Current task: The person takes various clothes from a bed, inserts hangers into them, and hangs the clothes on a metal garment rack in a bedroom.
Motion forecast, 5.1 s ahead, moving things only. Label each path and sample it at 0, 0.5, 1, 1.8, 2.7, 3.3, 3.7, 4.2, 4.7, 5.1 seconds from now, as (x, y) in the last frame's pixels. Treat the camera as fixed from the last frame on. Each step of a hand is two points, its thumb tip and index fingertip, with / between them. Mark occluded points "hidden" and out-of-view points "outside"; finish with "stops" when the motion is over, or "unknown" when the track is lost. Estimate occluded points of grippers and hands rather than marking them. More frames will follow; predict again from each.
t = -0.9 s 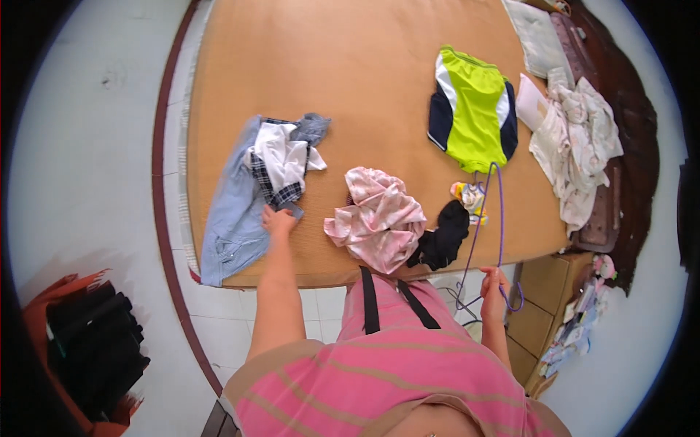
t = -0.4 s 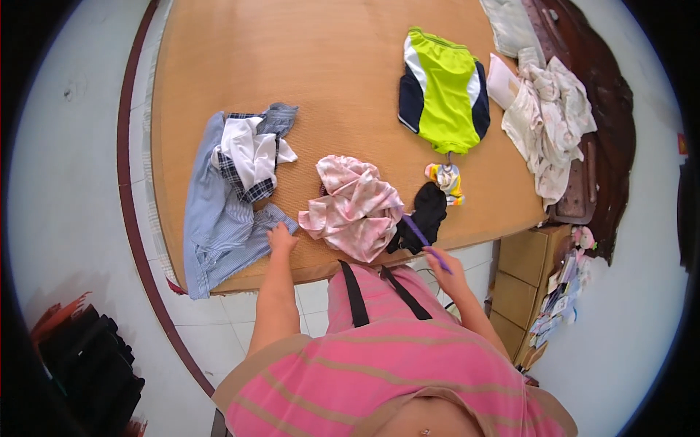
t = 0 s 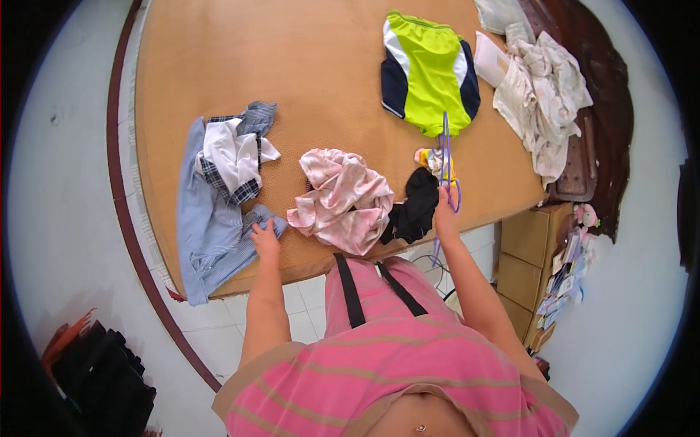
purple plastic hanger: (446, 184) (408, 238) (463, 172) (563, 226) (579, 201) (563, 206) (537, 257) (544, 236) (582, 236) (587, 226)
blue striped shirt: (212, 224) (243, 226) (442, 201) (524, 203) (523, 222) (502, 226) (474, 196) (534, 220) (560, 180) (563, 182)
white garment with plaid trim: (233, 158) (233, 158) (333, 196) (487, 257) stops
left hand: (268, 236)/(269, 219) (332, 228)/(335, 230) (448, 253)/(450, 252) (407, 118)/(424, 99) (480, 178)/(479, 162) (514, 159)/(502, 152) (482, 117)/(479, 115) (533, 198)/(532, 191) (495, 180)/(493, 167) (468, 199)/(465, 183)
right hand: (439, 190)/(438, 192) (414, 253)/(417, 252) (457, 220)/(450, 212) (545, 260)/(551, 250) (562, 220)/(562, 218) (554, 225)/(552, 219) (539, 279)/(536, 261) (547, 239)/(543, 226) (593, 231)/(588, 216) (606, 218)/(603, 203)

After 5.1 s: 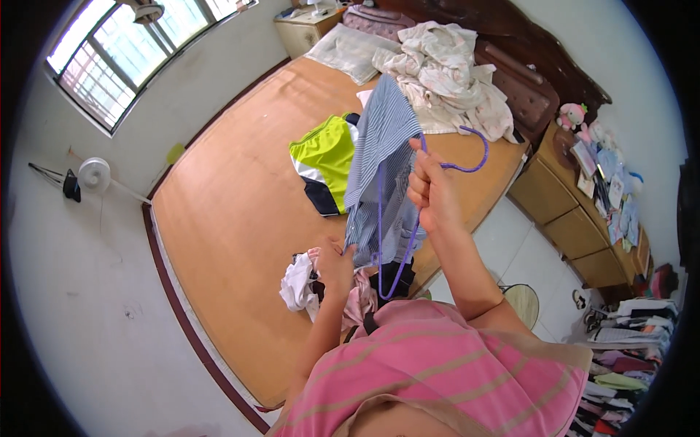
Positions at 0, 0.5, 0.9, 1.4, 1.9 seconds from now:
purple plastic hanger: (407, 186) (409, 187) (386, 196) (425, 164) (286, 238)
blue striped shirt: (381, 175) (393, 191) (382, 215) (358, 230) (359, 236)
left hand: (350, 249)/(336, 242) (366, 271)/(361, 257) (343, 255)/(330, 238) (292, 236)/(288, 235) (310, 251)/(293, 236)
right hand: (419, 155)/(410, 147) (414, 138)/(417, 150) (382, 194)/(382, 186) (423, 151)/(424, 154) (302, 251)/(293, 237)

